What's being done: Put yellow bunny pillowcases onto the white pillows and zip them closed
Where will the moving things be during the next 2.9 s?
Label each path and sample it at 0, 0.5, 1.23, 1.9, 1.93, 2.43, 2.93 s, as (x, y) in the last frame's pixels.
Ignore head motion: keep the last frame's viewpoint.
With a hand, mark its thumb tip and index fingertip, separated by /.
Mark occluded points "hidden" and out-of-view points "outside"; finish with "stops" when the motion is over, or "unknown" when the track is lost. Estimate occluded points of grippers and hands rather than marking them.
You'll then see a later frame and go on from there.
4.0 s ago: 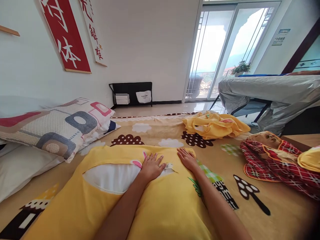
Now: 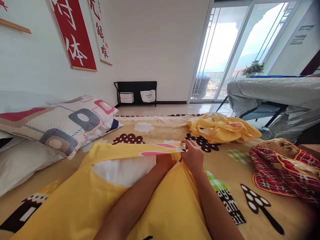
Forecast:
white pillow insert: (125, 171) (124, 174) (124, 183) (126, 182) (125, 182) (122, 180) (123, 180)
left hand: (177, 157)/(176, 147) (180, 155)/(181, 149) (174, 160)/(178, 157) (180, 160)/(180, 156) (180, 160)/(179, 156) (175, 152)/(176, 150) (172, 156)/(173, 150)
right hand: (186, 150)/(182, 144) (184, 153)/(178, 146) (179, 153)/(175, 147) (178, 151)/(178, 155) (178, 150)/(178, 154) (178, 146)/(179, 149) (180, 153)/(179, 150)

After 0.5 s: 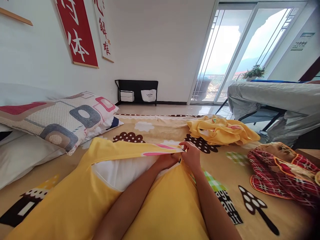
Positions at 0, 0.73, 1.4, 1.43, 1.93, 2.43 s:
white pillow insert: (125, 172) (124, 178) stops
left hand: (180, 155)/(181, 149) (175, 159)/(179, 156) (182, 159)/(181, 156) (181, 160)/(180, 156) (176, 152)/(177, 150) (173, 156)/(173, 150)
right hand: (184, 153)/(179, 146) (180, 153)/(176, 147) (179, 151)/(179, 155) (180, 150)/(179, 154) (179, 145)/(180, 149) (181, 152)/(180, 150)

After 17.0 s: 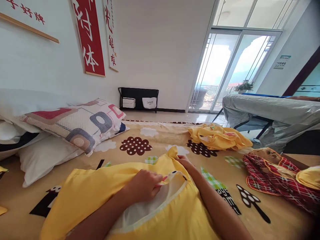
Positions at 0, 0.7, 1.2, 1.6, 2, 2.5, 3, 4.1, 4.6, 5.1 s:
yellow bunny pillowcase: (140, 207) (154, 213) (165, 217) (165, 222) (162, 217) (160, 215) (162, 217) (148, 179) stops
white pillow insert: (142, 211) (132, 239) outside outside outside outside outside (104, 218) (110, 218) (108, 234)
left hand: (160, 186)/(158, 187) (177, 136)/(172, 139) (191, 134)/(185, 136) (188, 131)/(184, 138) (185, 130)/(180, 136) (183, 135)/(177, 133) (183, 122)/(183, 125) (139, 41)/(132, 46) (146, 31)/(136, 47) (145, 34)/(134, 40)
right hand: (172, 158)/(173, 158) (182, 135)/(181, 134) (191, 132)/(190, 134) (197, 133)/(195, 137) (196, 145)/(192, 145) (189, 154)/(187, 153) (191, 154)/(188, 152) (217, 137)/(221, 146) (224, 148)/(208, 142) (203, 149)/(199, 145)

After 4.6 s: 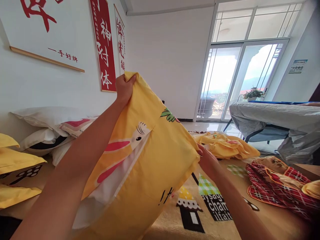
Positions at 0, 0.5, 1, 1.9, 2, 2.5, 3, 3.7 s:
yellow bunny pillowcase: (138, 167) (136, 166) (139, 172) (154, 169) (154, 169) (142, 157) (137, 173) (137, 178)
white pillow insert: (110, 187) (108, 194) (115, 202) (137, 210) (138, 210) (114, 200) (123, 170) (133, 158)
left hand: (137, 73)/(132, 81) (136, 75)/(130, 78) (153, 87)/(149, 87) (132, 149)/(134, 134) (125, 156)/(128, 144) unknown
right hand: (200, 148)/(192, 144) (183, 148)/(183, 146) (194, 163)/(192, 168) (182, 107)/(184, 114) (182, 108)/(185, 115) (190, 96)/(200, 104) (173, 127)/(176, 132) (158, 152)/(158, 148)

